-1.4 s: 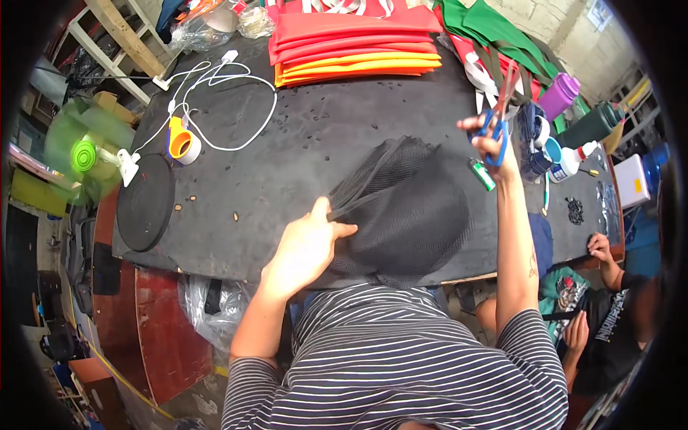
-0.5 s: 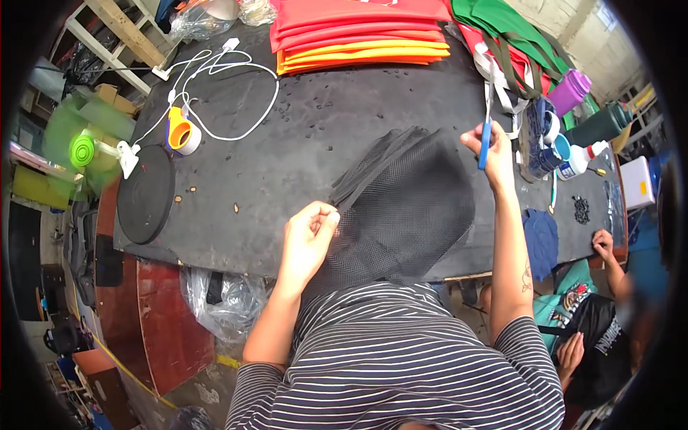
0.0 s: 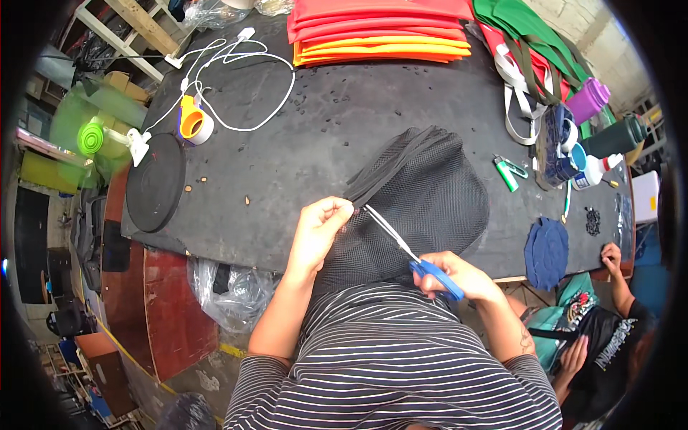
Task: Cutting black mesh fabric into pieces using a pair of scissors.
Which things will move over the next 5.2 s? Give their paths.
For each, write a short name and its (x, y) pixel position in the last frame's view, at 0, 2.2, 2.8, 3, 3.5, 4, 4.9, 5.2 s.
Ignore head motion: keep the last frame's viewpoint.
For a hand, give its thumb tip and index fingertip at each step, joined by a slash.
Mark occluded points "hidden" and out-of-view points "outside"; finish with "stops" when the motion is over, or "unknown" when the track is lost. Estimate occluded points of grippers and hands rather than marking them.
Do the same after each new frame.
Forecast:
blue-handled scissors: (412, 256) (594, 132) (622, 108) (612, 94) (633, 122) (456, 129) (488, 113) (435, 212)
black mesh fabric: (411, 206) (438, 223) (460, 223) (468, 210) (457, 239) (416, 215) (408, 215) (397, 213)
left hand: (350, 210)/(354, 212) (370, 253)/(361, 242) (385, 225)/(382, 220) (378, 344)/(398, 327) (392, 304)/(383, 308) (370, 224)/(373, 204) (351, 202)/(353, 207) (347, 199)/(351, 205)
right hand: (420, 286)/(417, 284) (589, 167)/(573, 141) (609, 160)/(581, 102) (602, 129)/(579, 92) (617, 165)/(597, 129) (446, 155)/(457, 148) (469, 119)/(476, 125) (431, 255)/(425, 240)

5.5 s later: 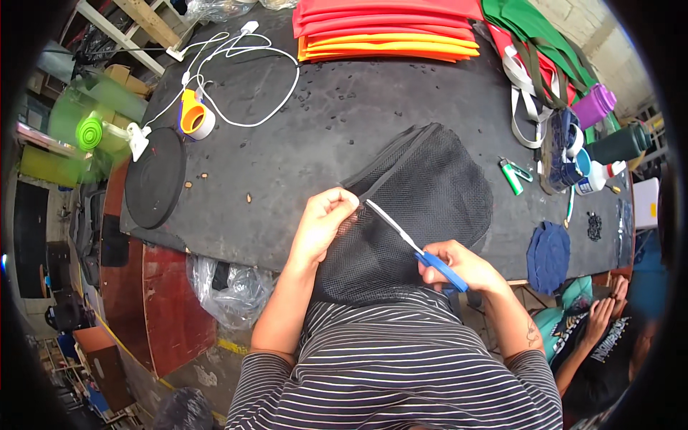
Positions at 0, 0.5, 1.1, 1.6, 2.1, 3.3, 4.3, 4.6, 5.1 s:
blue-handled scissors: (416, 248) (407, 242) (403, 245) (408, 243) (496, 83) (572, 50) (498, 127) (426, 226) (412, 233)
black mesh fabric: (406, 213) (407, 212) (406, 212) (406, 214) (420, 217) (428, 206) (417, 205) stops
left hand: (354, 200)/(358, 205) (359, 203)/(364, 208) (356, 205)/(357, 212) (358, 204)/(358, 212) (387, 191)/(392, 203) (343, 243)/(346, 216) (345, 206)/(344, 205) (354, 203)/(354, 195) (346, 198)/(350, 192)
right hand: (419, 278)/(424, 276) (405, 264)/(413, 268) (402, 277)/(417, 272) (403, 268)/(420, 271) (450, 127)/(458, 98) (547, 74)/(548, 59) (482, 147)/(492, 147) (425, 251)/(431, 254) (414, 254)/(423, 263)

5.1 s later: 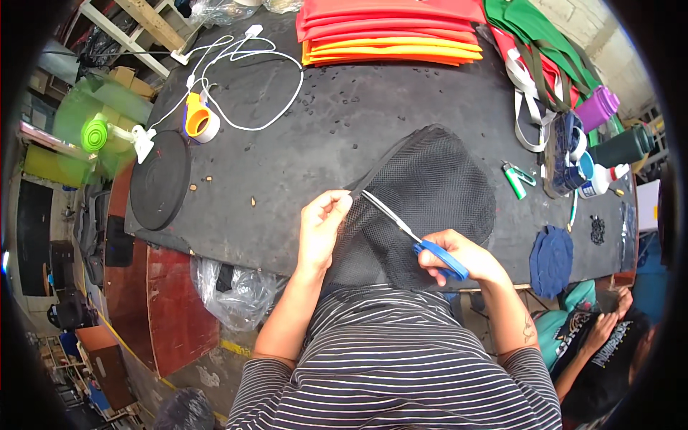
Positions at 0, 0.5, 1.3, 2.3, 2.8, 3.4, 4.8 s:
blue-handled scissors: (415, 238) (404, 231) (400, 239) (596, 30) hidden (444, 190) (395, 257)
black mesh fabric: (417, 209) (417, 209) (414, 209) (447, 207) (452, 222) (410, 215) (416, 210)
left hand: (349, 202)/(353, 197) (349, 202)/(357, 199) (347, 202)/(353, 200) (402, 230)/(402, 201) (413, 262)/(418, 245) (351, 207)/(352, 210) (349, 212)/(353, 215)
right hand: (416, 258)/(426, 267) (403, 252)/(414, 259) (397, 264)/(407, 266) (571, 34)/(567, 20) (624, 110)/(620, 90) (442, 218)/(440, 220) (392, 286)/(397, 283)

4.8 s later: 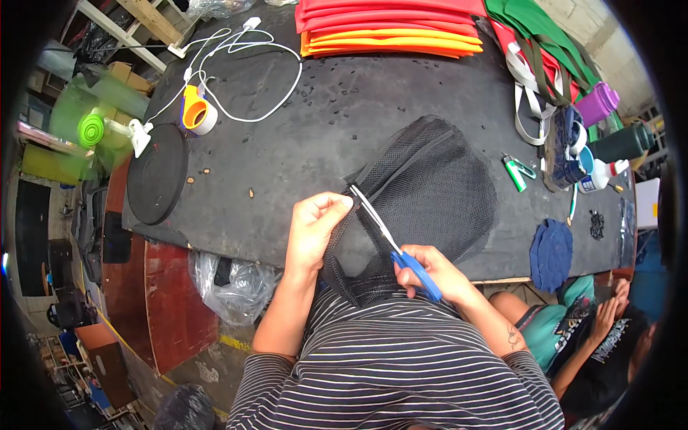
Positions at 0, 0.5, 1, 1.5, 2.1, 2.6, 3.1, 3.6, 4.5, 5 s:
blue-handled scissors: (396, 248) (408, 236) (500, 87) (586, 104) (532, 154) (416, 262) (407, 250) (412, 244) (401, 250) (403, 248)
black mesh fabric: (417, 200) (416, 201) (423, 200) (448, 198) (426, 201) (425, 198) (422, 196) stops
left hand: (349, 202)/(353, 205) (352, 200)/(355, 205) (394, 172)/(383, 140) (369, 215)/(371, 203) (363, 210)/(361, 207) (358, 214)/(363, 206) (358, 217)/(363, 209) (359, 219)/(362, 209) (354, 223)/(357, 211) (353, 223)/(356, 211)
right hand: (393, 277)/(398, 275) (398, 262)/(405, 266) (455, 127)/(464, 106) (567, 108)/(558, 92) (525, 162)/(516, 172) (422, 290)/(421, 292) (410, 274)/(412, 279) (410, 272)/(414, 272) (403, 281)/(407, 278) (400, 280)/(410, 277)

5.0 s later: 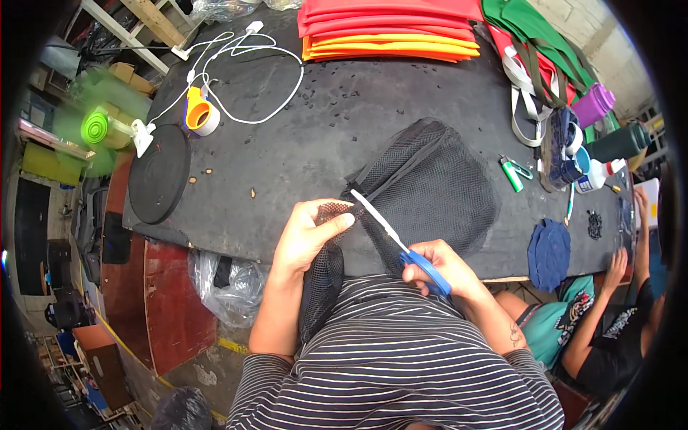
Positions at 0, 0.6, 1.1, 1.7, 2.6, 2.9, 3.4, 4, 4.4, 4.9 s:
blue-handled scissors: (402, 246) (458, 59) (551, 91) (494, 161) (435, 235) (416, 250) (407, 241) (406, 246) (405, 246) (432, 90)
black mesh fabric: (417, 198) (405, 189) (445, 190) (421, 203) (417, 196) (420, 195) (419, 195) (418, 194) (418, 195) (415, 212)
left hand: (353, 221)/(356, 210) (397, 107)/(347, 42) (374, 190)/(377, 179) (354, 206)/(347, 202) (362, 199)/(364, 195) (362, 200)/(366, 202) (363, 202)/(367, 203) (360, 202)/(364, 204) (360, 205)/(363, 206) (394, 142)/(389, 123)
right hand: (400, 277)/(409, 274) (403, 108)/(418, 90) (517, 112)/(525, 96) (479, 176)/(491, 162) (440, 257)/(433, 263) (419, 274)/(421, 281) (408, 264)/(412, 273) (409, 274)/(408, 275) (406, 273)/(407, 277) (403, 154)/(416, 135)

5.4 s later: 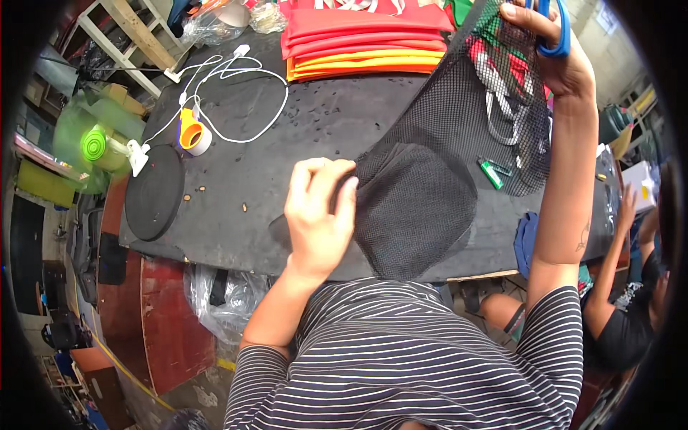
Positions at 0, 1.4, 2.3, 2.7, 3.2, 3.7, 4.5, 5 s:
blue-handled scissors: (552, 19) (452, 139) (391, 236) (392, 236) (383, 240) (408, 183) (570, 26) (524, 78)
black mesh fabric: (430, 177) (400, 200) (399, 197) (398, 198) (397, 198) (393, 201) (433, 187) (410, 204)
left hand: (350, 182)/(348, 166) (340, 202)/(338, 206) (336, 204)/(346, 206) (336, 204)/(344, 209) (334, 202)/(342, 209) (347, 199)/(354, 198) (392, 203)/(402, 214) (344, 236)/(350, 243)
right hand: (511, 9)/(522, 6) (457, 159)/(446, 170) (397, 260)/(401, 265) (396, 264)/(400, 266) (390, 269)/(391, 271) (395, 232)/(397, 218) (545, 43)/(542, 27) (504, 115)/(512, 104)

